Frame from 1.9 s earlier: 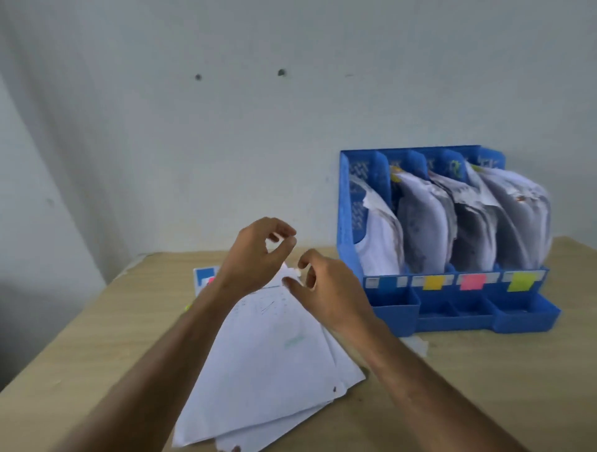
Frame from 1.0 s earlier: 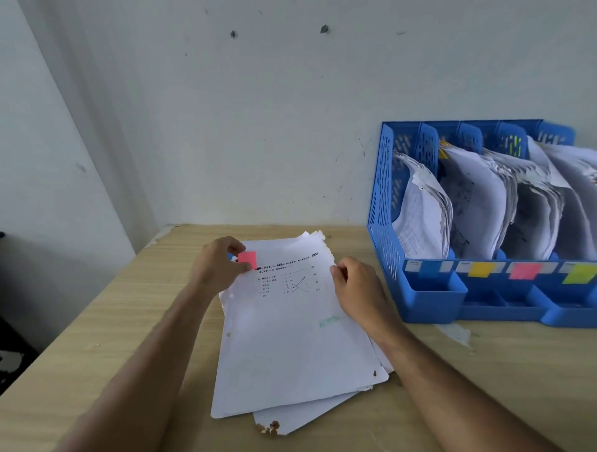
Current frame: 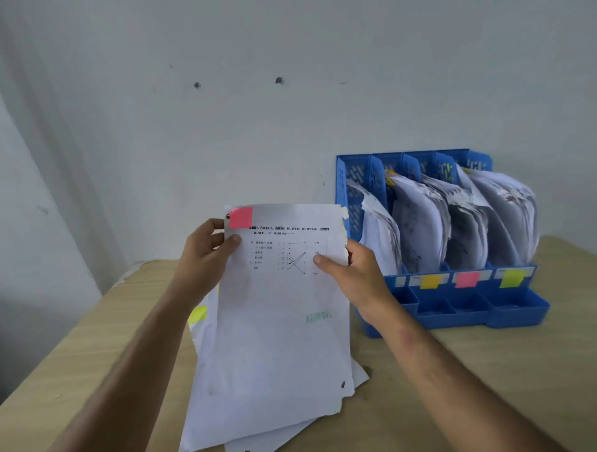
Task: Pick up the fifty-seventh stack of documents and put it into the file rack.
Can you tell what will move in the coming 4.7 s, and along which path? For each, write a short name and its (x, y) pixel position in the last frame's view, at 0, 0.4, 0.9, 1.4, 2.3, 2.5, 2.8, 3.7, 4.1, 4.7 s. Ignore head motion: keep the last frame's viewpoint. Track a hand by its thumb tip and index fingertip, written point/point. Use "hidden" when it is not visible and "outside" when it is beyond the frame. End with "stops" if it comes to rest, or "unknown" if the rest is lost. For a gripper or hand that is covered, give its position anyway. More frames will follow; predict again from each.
paper sheet with pink tab: (285, 303) (384, 259) (503, 261) (544, 245) (519, 181) (485, 190) (468, 200) (468, 213) (467, 212) (465, 223)
left hand: (236, 238)/(240, 232) (326, 195)/(328, 193) (474, 178)/(467, 186) (475, 184)/(452, 180) (486, 155)/(439, 112) (462, 146)/(477, 67) (434, 147)/(451, 136) (449, 150)/(441, 156) (450, 150)/(438, 160) (447, 177)/(447, 153)
right hand: (317, 257)/(321, 246) (418, 212)/(414, 208) (516, 222)/(516, 228) outside (566, 150)/(561, 139) (513, 178)/(513, 158) (493, 208)/(492, 206) (486, 233)/(496, 250) (488, 229)/(495, 247) (475, 220)/(488, 240)

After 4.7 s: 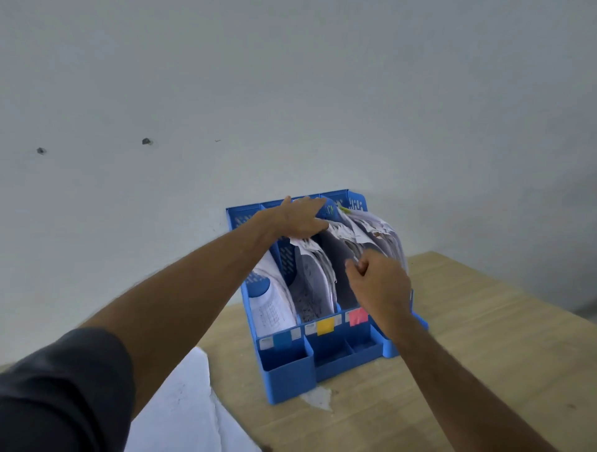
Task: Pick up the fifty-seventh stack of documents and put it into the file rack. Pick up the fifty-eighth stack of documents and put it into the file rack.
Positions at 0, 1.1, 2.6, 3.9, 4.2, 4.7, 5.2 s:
paper sheet with orange tab: (175, 410) outside (239, 345) (398, 286) (398, 279) (351, 280) (310, 240)
left hand: (325, 220)/(324, 198) (112, 399)/(102, 374) (197, 288)/(200, 275) (302, 275)/(303, 252) (305, 251)/(315, 216) (288, 248)/(315, 226) (314, 217)/(286, 226)
right hand: (351, 259)/(364, 276) (191, 374)/(196, 357) (281, 291)/(276, 272) (425, 247)/(430, 259) (429, 237)/(433, 251) (387, 227)/(386, 234) (337, 207)/(333, 207)

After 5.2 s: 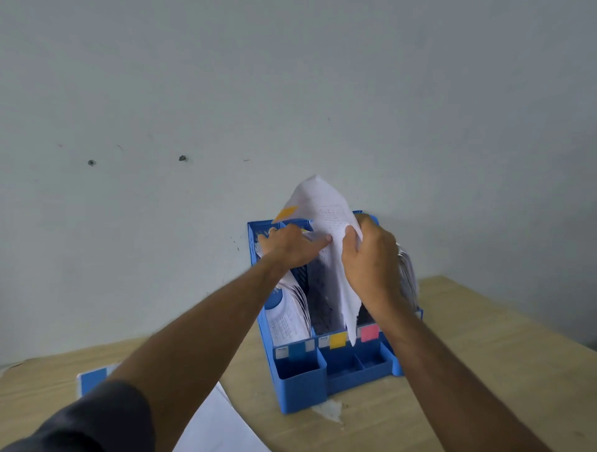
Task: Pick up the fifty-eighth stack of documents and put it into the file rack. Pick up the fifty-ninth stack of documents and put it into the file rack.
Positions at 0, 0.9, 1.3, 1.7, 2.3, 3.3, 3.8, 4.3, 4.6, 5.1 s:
paper sheet with orange tab: (328, 256) (318, 278) (323, 284) (321, 293) (319, 286) hidden hidden hidden hidden hidden
paper sheet with yellow-green tab: (215, 431) (215, 431) (215, 431) (215, 431) (215, 431) outside (175, 341) (255, 287) (270, 292) (408, 321)
left hand: (331, 235)/(302, 242) (313, 237)/(296, 231) (305, 246)/(305, 222) (308, 247)/(302, 219) (125, 385)/(120, 371) (120, 370)/(120, 357) (194, 244)/(202, 232) (276, 200)/(288, 190) (281, 181)/(277, 158) (354, 207)/(343, 222)
right hand: (355, 227)/(351, 227) (334, 279)/(338, 288) (337, 275)/(348, 291) (320, 270)/(336, 289) (165, 411)/(198, 367) (178, 383)/(213, 347) (249, 307)/(272, 290) (291, 267)/(288, 262) (322, 269)/(312, 261) (405, 297)/(399, 297)

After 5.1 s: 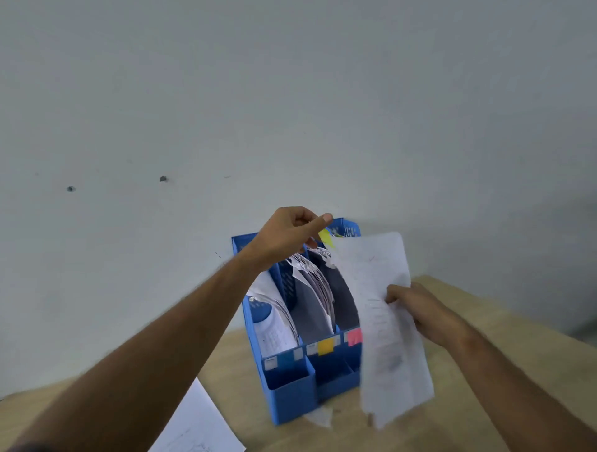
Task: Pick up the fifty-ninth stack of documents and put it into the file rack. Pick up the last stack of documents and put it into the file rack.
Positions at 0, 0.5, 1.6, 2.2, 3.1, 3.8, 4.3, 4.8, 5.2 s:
paper sheet with yellow-green tab: (387, 322) (392, 284) (374, 251) (367, 260) (368, 276) stops
paper sheet with blue tab: (194, 429) (194, 429) (194, 429) (194, 429) (194, 429) (194, 429) (194, 429) outside outside
left hand: (330, 216)/(321, 231) (353, 188)/(364, 243) (377, 230)/(348, 209) (354, 209)/(346, 209) (350, 241)/(346, 229) (354, 245)/(349, 233) (221, 303)/(226, 298) (140, 422)/(75, 399) (97, 402)/(98, 408)
right hand: (386, 299)/(381, 300) (403, 280)/(399, 278) (407, 234)/(403, 221) (393, 280)/(393, 280) (380, 266)/(385, 269) (365, 251)/(372, 256) (231, 315)/(233, 314) (166, 419)/(196, 379) (188, 405)/(202, 406)

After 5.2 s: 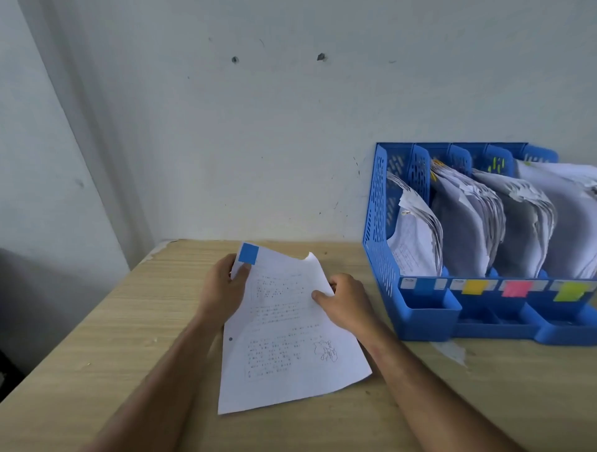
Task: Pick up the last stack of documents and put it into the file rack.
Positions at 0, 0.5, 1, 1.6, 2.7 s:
paper sheet with blue tab: (287, 328) (334, 286) (442, 221) (447, 199) (433, 221)
left hand: (245, 264)/(245, 269) (294, 209)/(285, 209) (442, 207)/(403, 197) (460, 161)/(435, 158) (452, 169)/(402, 156)
right hand: (315, 292)/(325, 298) (367, 236)/(362, 224) (493, 173)/(486, 170) (463, 211)/(465, 210) (439, 224)/(452, 239)

